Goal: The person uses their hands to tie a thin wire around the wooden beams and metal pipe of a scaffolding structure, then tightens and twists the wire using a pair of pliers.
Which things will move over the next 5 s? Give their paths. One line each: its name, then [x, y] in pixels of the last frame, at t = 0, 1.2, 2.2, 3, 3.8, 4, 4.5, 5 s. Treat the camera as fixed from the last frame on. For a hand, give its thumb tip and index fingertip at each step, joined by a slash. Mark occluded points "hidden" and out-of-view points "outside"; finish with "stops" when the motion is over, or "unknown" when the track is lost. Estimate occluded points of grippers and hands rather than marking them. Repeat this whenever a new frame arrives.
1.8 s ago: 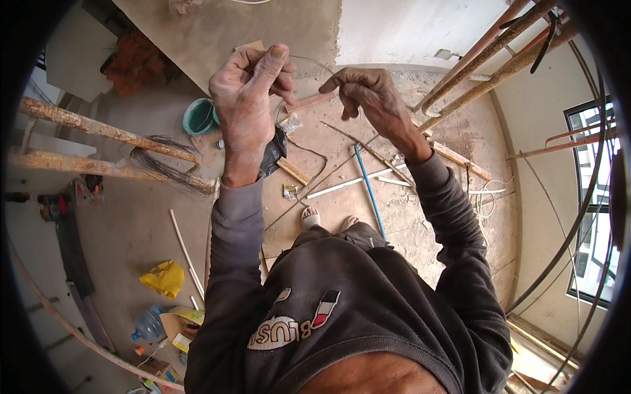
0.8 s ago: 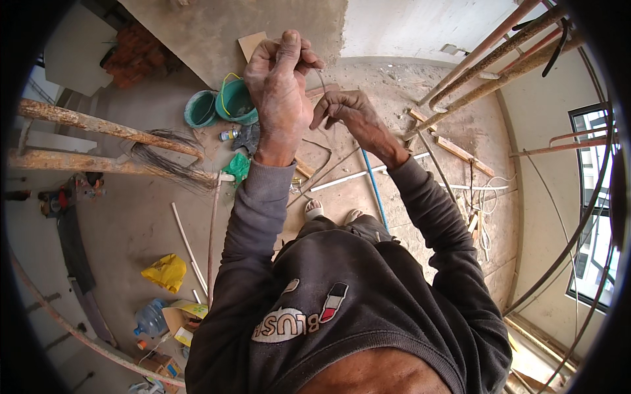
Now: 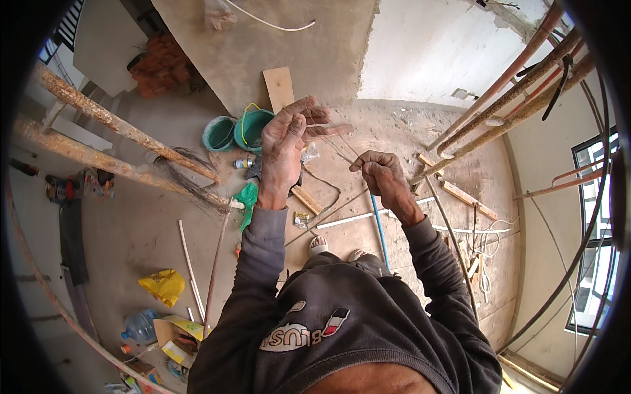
thin metal tie wire: [335, 141] [337, 158] hidden hidden hidden [351, 154] [348, 170] [345, 189]
left hand: [301, 114]/[314, 104] [298, 126]/[313, 126] [217, 127]/[227, 127] [220, 123]/[227, 122] [225, 111]/[229, 120] [231, 119]/[233, 123] [226, 106]/[242, 112] [233, 133]/[250, 135]
right hand: [368, 167]/[355, 172] [361, 179]/[348, 182] [358, 217]/[359, 215] [374, 207]/[371, 211] [386, 201]/[382, 207] [393, 172]/[389, 175] [356, 203]/[357, 194] [388, 204]/[379, 204]

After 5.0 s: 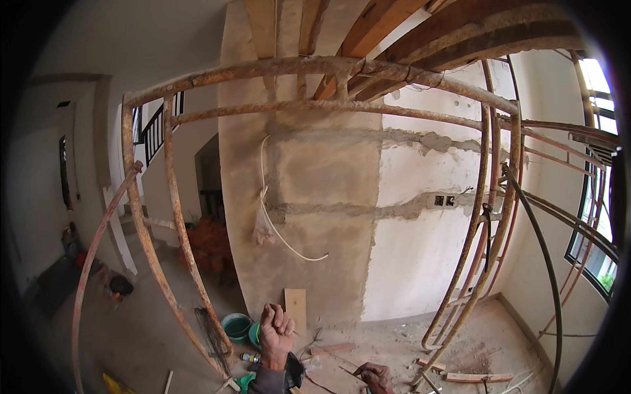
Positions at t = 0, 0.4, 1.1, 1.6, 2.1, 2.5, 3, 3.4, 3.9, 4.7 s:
thin metal tie wire: [327, 355] [348, 345] [328, 366] [332, 341] [379, 258] [382, 173] [367, 143] [361, 132] [344, 114] [284, 49]
left hand: [267, 306]/[276, 309] [296, 329]/[307, 333] [274, 312]/[284, 318] [272, 287]/[283, 293] [232, 154]/[248, 157] [256, 68]/[239, 39] [285, 55]/[278, 28] [280, 51]/[271, 31] [273, 52]/[267, 30] [246, 39]/[246, 23]
right hand: [362, 371]/[356, 373] [386, 361]/[382, 363] [366, 387]/[364, 390] [377, 368]/[374, 368] [415, 293]/[404, 291] [425, 258]/[417, 254] [415, 214]/[404, 211] [404, 196]/[394, 192] [387, 166]/[377, 162] [338, 83]/[330, 73]

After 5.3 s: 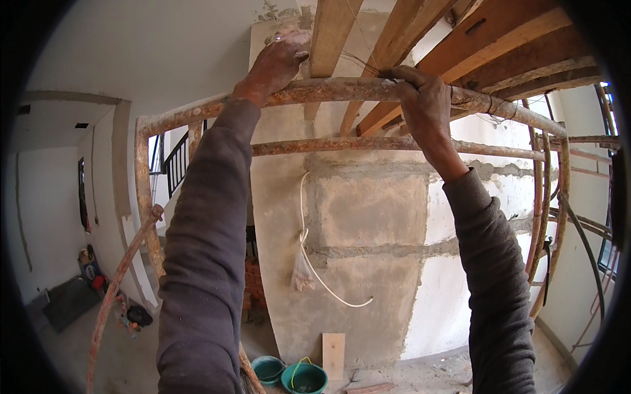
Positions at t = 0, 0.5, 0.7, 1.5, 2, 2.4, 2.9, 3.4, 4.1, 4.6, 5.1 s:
thin metal tie wire: [347, 56] [349, 54] [348, 57] [352, 54] [348, 60] [344, 78] [341, 83] [339, 87] [349, 69] [354, 61] [351, 62]
left hand: [298, 55]/[310, 39] [308, 59]/[308, 57] [303, 59]/[299, 60] [298, 62]/[303, 60] [302, 68]/[299, 70] [301, 70]/[302, 75] [302, 68]/[305, 71] [291, 90]/[303, 84] [299, 118]/[304, 115] [310, 119]/[320, 105] [328, 120]/[333, 115]
right hand: [401, 85]/[386, 73] [401, 83]/[388, 75] [390, 95]/[380, 93] [382, 69]/[369, 57] [353, 76]/[354, 72] [339, 100]/[334, 103] [325, 104]/[318, 107] [327, 103]/[315, 110] [365, 97]/[357, 88] [364, 75]/[358, 56] [357, 70]/[355, 56]

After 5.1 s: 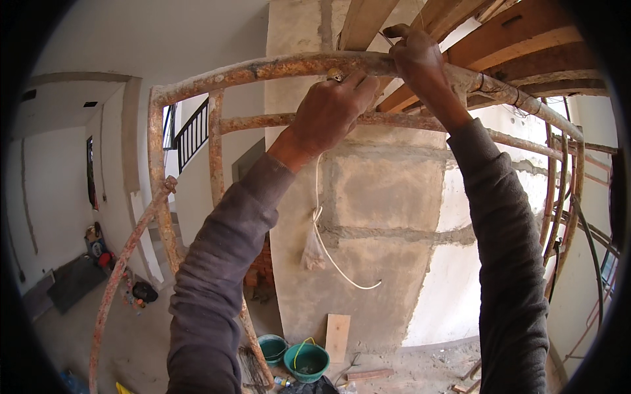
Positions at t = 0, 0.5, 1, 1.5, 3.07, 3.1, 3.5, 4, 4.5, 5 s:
thin metal tie wire: [385, 38] [384, 39] [380, 38] hidden [375, 56] [374, 58] [375, 61] [370, 58] hidden hidden
left hand: [360, 94]/[367, 89] [344, 88]/[344, 85] [362, 88]/[359, 88] [361, 100]/[366, 89] [367, 74]/[367, 70] [367, 73]/[367, 68] [377, 67]/[362, 65] stops
right hand: [389, 48]/[387, 34] [391, 52]/[378, 36] [386, 44]/[375, 27] [386, 36]/[378, 23] [385, 80]/[379, 77] [386, 79]/[380, 77] [387, 91]/[382, 89] [379, 98]/[373, 92] [379, 62]/[373, 56] [376, 54]/[375, 49]

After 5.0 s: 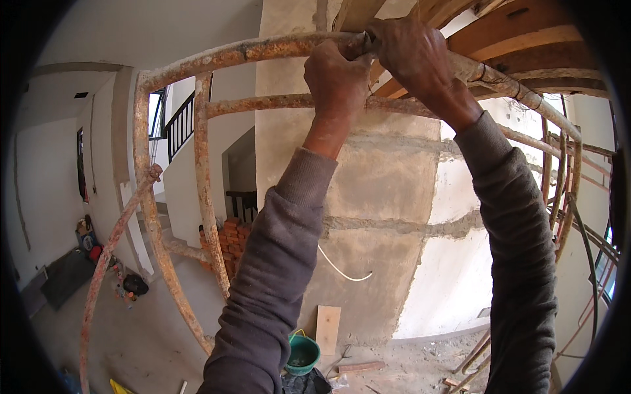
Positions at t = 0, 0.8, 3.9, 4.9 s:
black pincer pliers: [555, 270] [555, 270] [549, 247] [502, 251]
left hand: [372, 53]/[359, 52] [361, 53]/[361, 61] [328, 59]/[325, 54] [359, 78]/[348, 67]
right hand: [375, 37]/[374, 33] [389, 42]/[385, 47] [543, 268]/[542, 270] [513, 292]/[482, 269]

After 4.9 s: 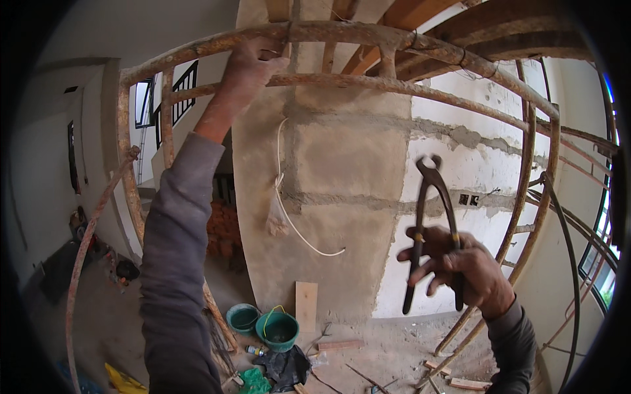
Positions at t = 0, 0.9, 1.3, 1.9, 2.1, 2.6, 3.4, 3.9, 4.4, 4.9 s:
black pincer pliers: [435, 217] [335, 84] [328, 82] [319, 86] [319, 86] [303, 93] stops
left hand: [288, 60]/[283, 51] [288, 53]/[289, 52] [290, 54]/[292, 51] [289, 53]/[289, 52] [290, 53]/[289, 52] [284, 72]/[271, 66] [318, 74]/[313, 95] [318, 77]/[311, 94] [312, 77]/[312, 100] [294, 57]/[310, 81]
right hand: [446, 261]/[415, 235] [331, 101]/[336, 104] [322, 98]/[327, 105] [310, 96]/[311, 103] [313, 107]/[307, 104] [294, 117]/[292, 112] [298, 117]/[298, 134] [298, 118]/[299, 137] [301, 119]/[301, 122] [321, 104]/[288, 96]

